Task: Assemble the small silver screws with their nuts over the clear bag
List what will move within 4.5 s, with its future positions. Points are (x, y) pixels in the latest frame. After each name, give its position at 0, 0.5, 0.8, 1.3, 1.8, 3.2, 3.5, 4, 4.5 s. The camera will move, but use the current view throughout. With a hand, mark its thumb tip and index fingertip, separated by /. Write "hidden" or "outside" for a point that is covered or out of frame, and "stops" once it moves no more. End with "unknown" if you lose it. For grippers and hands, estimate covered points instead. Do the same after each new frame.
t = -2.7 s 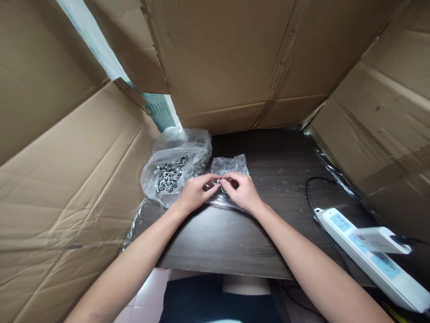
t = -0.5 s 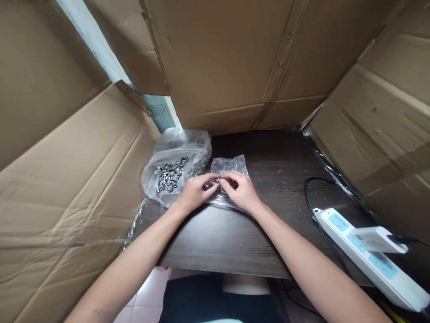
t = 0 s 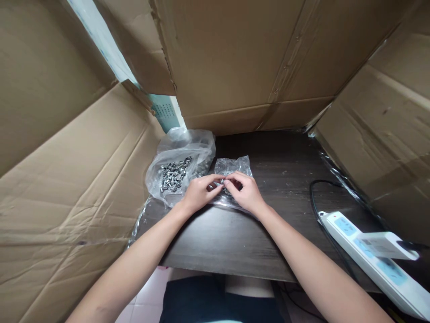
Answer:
small silver screw: (222, 182) (222, 181) (219, 177) (216, 176) (221, 179) (221, 180) stops
small silver nut: (224, 181) (224, 180) (220, 176) (217, 176) (223, 179) stops
left hand: (223, 186)/(226, 179) (223, 185)/(225, 179) (220, 181)/(220, 174) (217, 180)/(219, 173) (222, 184)/(223, 176) (221, 184)/(221, 177) (222, 185)/(224, 178) stops
right hand: (225, 181)/(224, 184) (226, 180)/(224, 184) (228, 184)/(218, 172) (230, 187)/(218, 178) (230, 182)/(223, 180) (234, 181)/(226, 185) (230, 180)/(224, 178) (227, 181)/(227, 187) (228, 180)/(228, 188)

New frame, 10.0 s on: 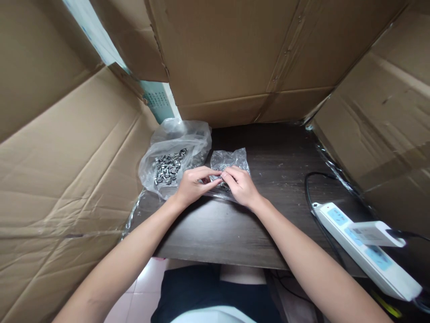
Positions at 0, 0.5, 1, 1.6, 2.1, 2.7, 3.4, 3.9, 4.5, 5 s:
right hand: (223, 173)/(227, 183) (223, 172)/(225, 182) (223, 172)/(225, 182) (223, 174)/(223, 180) stops

